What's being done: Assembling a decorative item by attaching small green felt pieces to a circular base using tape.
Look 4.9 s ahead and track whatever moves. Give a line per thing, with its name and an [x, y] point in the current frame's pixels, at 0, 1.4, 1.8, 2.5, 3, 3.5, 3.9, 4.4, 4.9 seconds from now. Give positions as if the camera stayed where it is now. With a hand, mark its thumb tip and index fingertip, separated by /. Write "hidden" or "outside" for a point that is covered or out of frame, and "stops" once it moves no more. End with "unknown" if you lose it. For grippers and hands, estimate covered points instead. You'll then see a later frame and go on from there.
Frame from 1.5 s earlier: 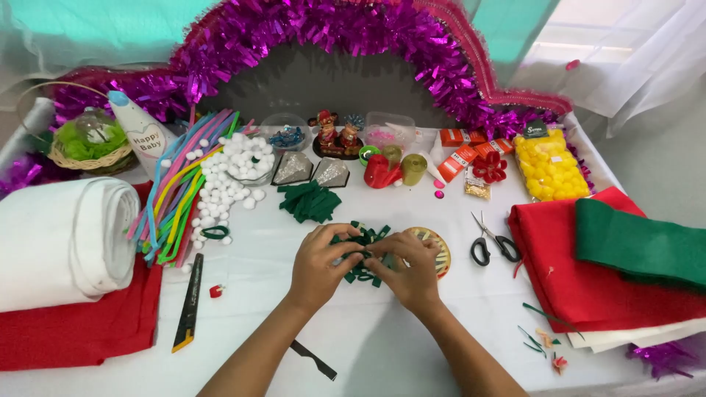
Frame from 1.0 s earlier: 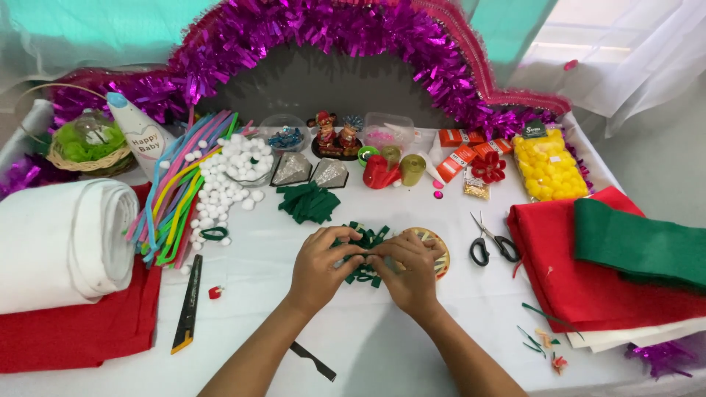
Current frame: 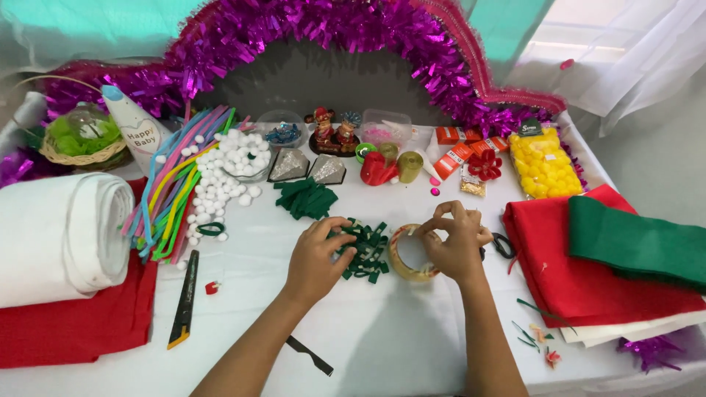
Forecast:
small green felt strip: hidden [287, 205] [270, 198] [361, 250] [368, 251] stops
left hand: [353, 246]/[353, 241] [291, 209]/[288, 205] [268, 199]/[272, 196] [365, 248]/[373, 242] [355, 249]/[365, 244] [350, 242]/[359, 238] [358, 243]/[366, 238] [367, 251]/[370, 244] [371, 260]/[366, 245]
right hand: [429, 236]/[421, 236] [410, 250]/[411, 253] [411, 248]/[412, 250] [375, 252]/[386, 237] [381, 245]/[390, 234] [376, 250]/[386, 235] [379, 248]/[388, 235] [382, 246]/[389, 235] [376, 250]/[384, 237]

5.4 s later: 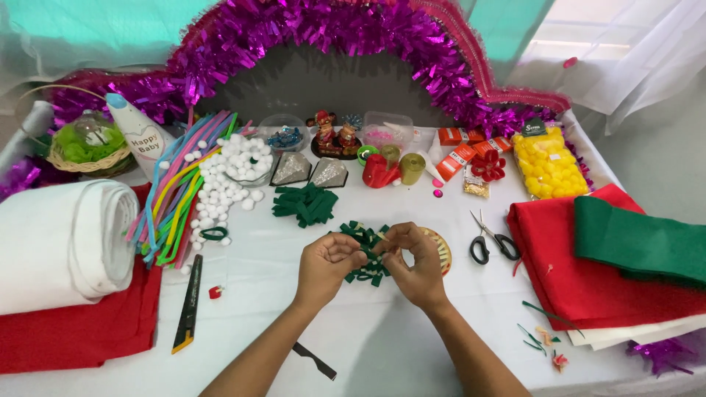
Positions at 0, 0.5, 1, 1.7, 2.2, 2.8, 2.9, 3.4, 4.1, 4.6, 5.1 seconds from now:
right hand: [384, 254]/[383, 239] [376, 257]/[382, 241] [380, 261]/[381, 242] [393, 255]/[387, 249] [374, 264]/[376, 263] [375, 261]/[378, 259] [376, 261]/[378, 259] [375, 261]/[377, 258] [383, 262]/[377, 261] [378, 267]/[377, 264] [377, 267]/[377, 261]

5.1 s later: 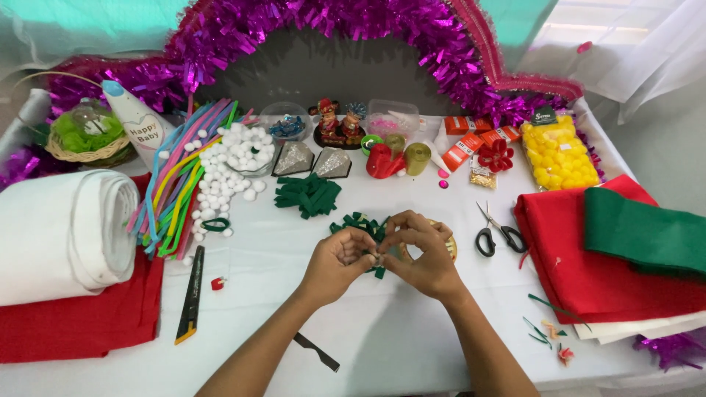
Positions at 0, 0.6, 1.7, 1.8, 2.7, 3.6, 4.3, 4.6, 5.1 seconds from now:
roll of clear tape: [432, 245] [432, 245] [432, 245] [432, 245] [432, 245] [432, 245] [419, 248] stops
small green felt strip: hidden hidden hidden hidden hidden hidden [285, 193] [283, 194] [305, 205]
left hand: [376, 259]/[375, 245] [375, 258]/[373, 244] [377, 277]/[379, 261] [377, 273]/[378, 259] [375, 262]/[367, 257] [294, 207]/[306, 184] [280, 197]/[293, 186] [283, 197]/[293, 189] [308, 206]/[303, 209]
right hand: [381, 260]/[381, 253] [377, 257]/[380, 253] [366, 275]/[389, 238] [366, 272]/[390, 239] [371, 260]/[378, 258] [406, 229]/[394, 222] [434, 264]/[432, 258] [433, 261]/[434, 261] [435, 253]/[434, 257]

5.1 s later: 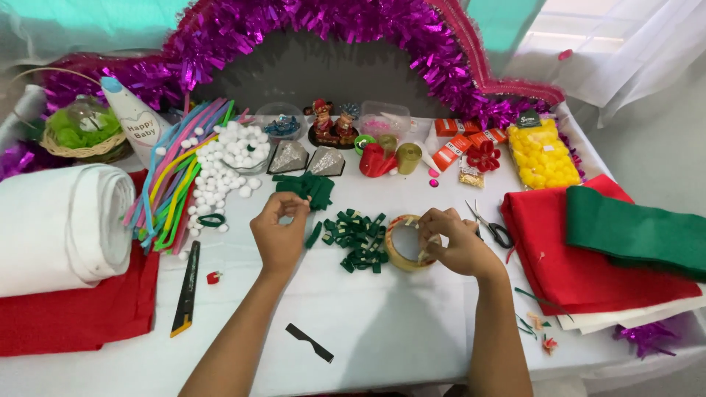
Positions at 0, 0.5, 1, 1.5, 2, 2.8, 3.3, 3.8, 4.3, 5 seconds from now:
small green felt strip: [302, 202] [341, 223] [359, 242] [369, 241] [367, 244] [369, 241] [370, 243] stops
left hand: [305, 203]/[301, 205] [337, 230]/[353, 217] [364, 244]/[365, 237] [364, 249]/[360, 237] [367, 251]/[360, 238] [372, 248]/[361, 236] [368, 245]/[357, 232] [370, 246]/[358, 238] [371, 248]/[361, 240] [373, 250]/[363, 243]
right hand: [428, 249]/[427, 252] [403, 226]/[396, 225] [388, 230]/[392, 225] [377, 240]/[388, 221] [370, 247]/[383, 226] [376, 241]/[394, 227] [383, 238]/[384, 240] [377, 244]/[378, 245] stops

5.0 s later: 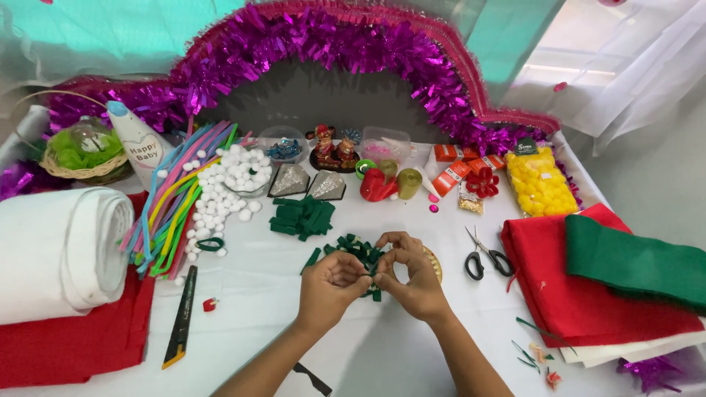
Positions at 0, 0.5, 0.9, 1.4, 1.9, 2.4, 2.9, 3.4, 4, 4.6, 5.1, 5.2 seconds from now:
small green felt strip: [371, 275] [368, 276] [370, 268] [367, 273] [368, 274] [367, 274] [368, 279] [367, 279] [367, 279] [367, 280] [375, 311] [374, 305]
left hand: [372, 278]/[362, 271] [374, 284]/[364, 270] [364, 274]/[360, 259] [365, 276]/[360, 260] [366, 277]/[359, 260] [367, 277]/[365, 264] [367, 283]/[368, 271] [369, 282]/[367, 271] [368, 277]/[371, 274] [370, 278]/[372, 272] [381, 318]/[380, 287] [381, 309]/[381, 288]
right hand: [375, 276]/[378, 278] [376, 276]/[377, 277] [380, 274]/[373, 261] [373, 274]/[371, 272] [374, 272]/[372, 272] [374, 272]/[372, 271] [374, 279]/[374, 275] [374, 281]/[373, 275] [374, 284]/[372, 278] [370, 287]/[377, 278] [367, 321]/[368, 279] [367, 314]/[374, 273]

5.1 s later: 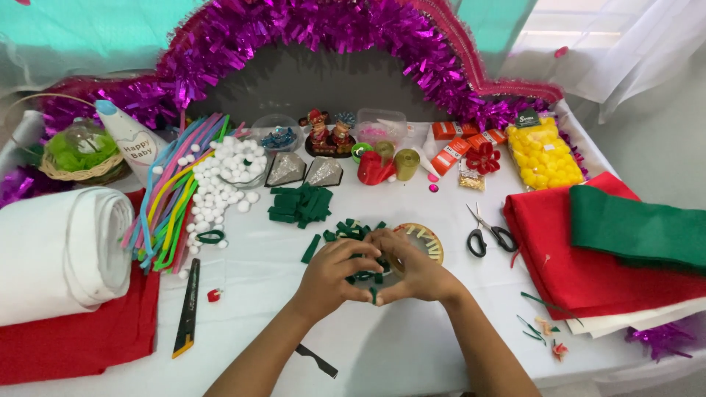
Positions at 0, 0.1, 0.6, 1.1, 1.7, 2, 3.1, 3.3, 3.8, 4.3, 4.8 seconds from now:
roll of clear tape: [418, 248] [418, 248] [418, 248] [418, 248] [418, 248] [406, 251] [408, 253] [409, 254] [421, 248] [445, 247] [442, 249]
small green felt strip: [374, 292] [373, 287] [368, 266] [365, 263] [340, 250] hidden hidden hidden hidden hidden hidden
small green felt strip: [311, 248] [311, 248] [311, 248] [311, 248] [311, 248] [311, 248] [303, 239] [288, 234] [283, 228] [304, 230] [311, 233]
left hand: [379, 299]/[378, 268] [380, 290]/[380, 270] [373, 268]/[368, 264] [376, 268]/[367, 255] [348, 249]/[348, 244] [322, 232]/[324, 227] [303, 237]/[304, 239] [294, 230]/[298, 228] [287, 223]/[293, 218] [310, 224]/[312, 220] [314, 234]/[327, 221]
right hand: [366, 303]/[366, 262] [365, 296]/[372, 256] [370, 265]/[378, 258] [371, 257]/[375, 258] [422, 235]/[412, 237] [424, 255]/[419, 254] [417, 244]/[418, 247] [413, 243]/[409, 241] [387, 269]/[383, 270] [366, 244]/[362, 246] [358, 235]/[352, 238]

